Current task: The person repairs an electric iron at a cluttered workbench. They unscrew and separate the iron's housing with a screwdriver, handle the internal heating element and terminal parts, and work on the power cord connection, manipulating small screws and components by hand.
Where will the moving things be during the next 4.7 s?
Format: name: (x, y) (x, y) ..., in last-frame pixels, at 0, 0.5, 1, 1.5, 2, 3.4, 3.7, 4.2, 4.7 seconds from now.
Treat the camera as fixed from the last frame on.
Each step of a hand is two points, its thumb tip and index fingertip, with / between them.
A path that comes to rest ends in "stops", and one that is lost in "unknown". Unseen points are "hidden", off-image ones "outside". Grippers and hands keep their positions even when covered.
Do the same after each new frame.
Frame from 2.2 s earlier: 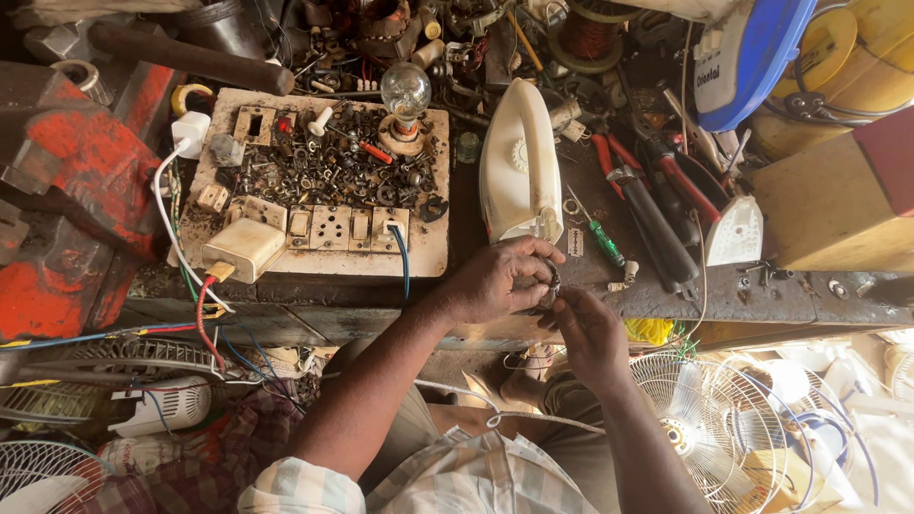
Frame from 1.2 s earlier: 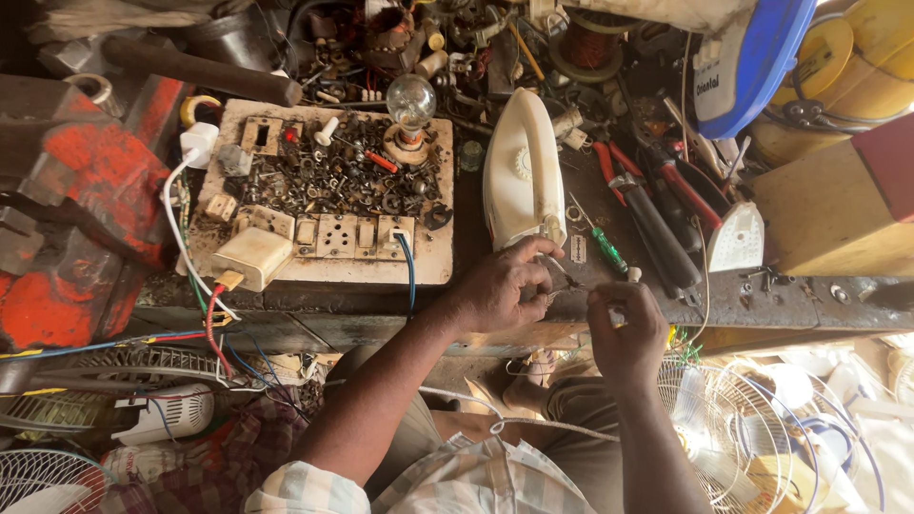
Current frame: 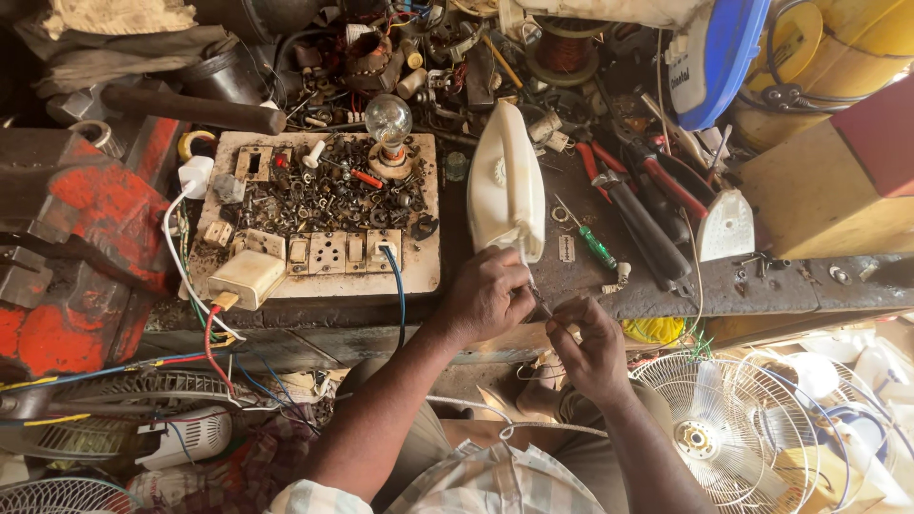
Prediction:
cream electric iron: (506, 183) (492, 184) (494, 186) (502, 202) stops
braided power cord: (534, 290) (536, 282) (537, 284) (541, 283) (535, 282) (536, 295) (534, 301) (525, 303) (511, 290)
left hand: (526, 290)/(515, 290) (530, 286)/(524, 284) (534, 297)/(535, 289) (531, 282)/(525, 280) (532, 291)/(530, 284) (528, 309)/(530, 302) (525, 308)/(521, 303) (535, 302)/(510, 298) (518, 298)/(502, 301)
right hand: (552, 325)/(558, 320) (583, 304)/(574, 293) (548, 300)/(542, 293) (561, 336)/(561, 330) (534, 307)/(538, 303) (562, 326)/(558, 328) (553, 334)/(553, 333) (537, 341)/(538, 339) (545, 341)/(537, 333)

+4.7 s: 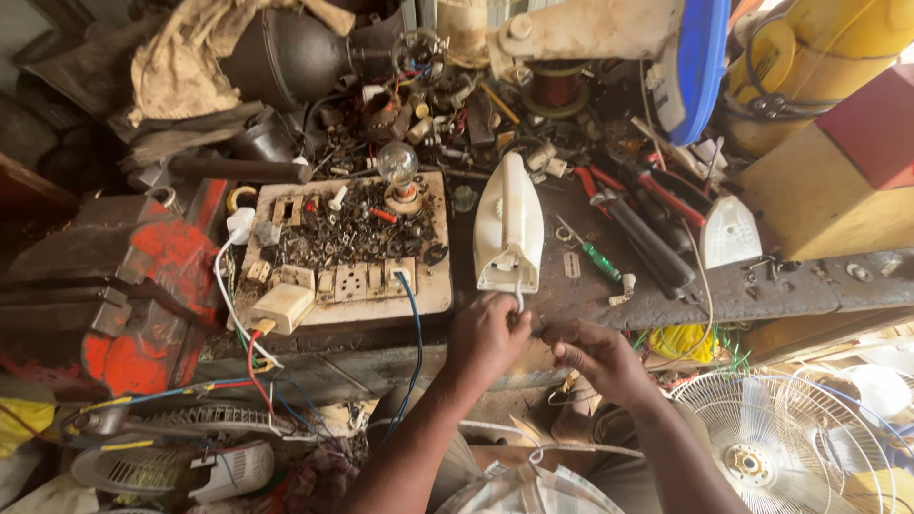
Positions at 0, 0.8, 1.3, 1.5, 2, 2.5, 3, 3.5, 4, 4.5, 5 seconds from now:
braided power cord: (520, 304) (509, 303) (512, 308) (530, 322) stops
razor blade: (571, 264) (571, 264) (560, 286) (555, 295) (542, 320) (533, 315) stops
left hand: (526, 312)/(513, 315) (508, 327)/(500, 317) (512, 332)/(506, 328) (532, 341)/(528, 340) (526, 346)/(522, 343) stops
right hand: (556, 351)/(548, 345) (581, 273)/(561, 249) (582, 280)/(579, 266) (588, 308)/(586, 295) (553, 331)/(555, 306) (541, 322)/(543, 312) (533, 318)/(534, 312) (533, 317)/(534, 310) (534, 319)/(534, 313) (535, 320)/(538, 313) (537, 317)/(543, 311)

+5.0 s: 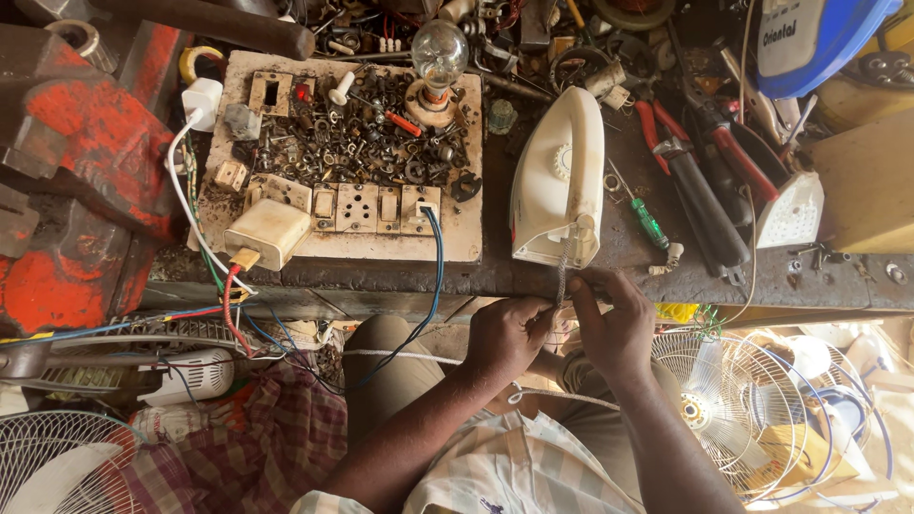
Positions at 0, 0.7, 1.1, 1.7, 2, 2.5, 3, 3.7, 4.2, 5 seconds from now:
razor blade: (568, 277) (568, 277) (567, 277) (564, 275) (563, 279) (563, 292) (561, 297) (568, 282) stops
right hand: (575, 283)/(583, 276) (575, 285)/(582, 277) (573, 282)/(579, 276) (569, 284)/(576, 277) (570, 289)/(575, 284) (569, 297)/(575, 292) (567, 304)/(574, 300) (575, 286)/(581, 282) stops

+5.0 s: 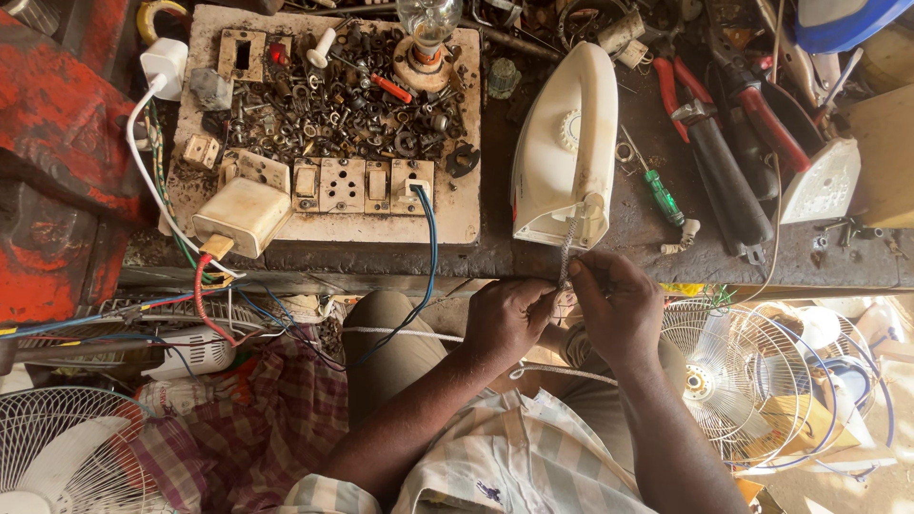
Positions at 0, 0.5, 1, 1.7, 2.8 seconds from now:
razor blade: (568, 260) (567, 269) (565, 279) (571, 261) (565, 273)

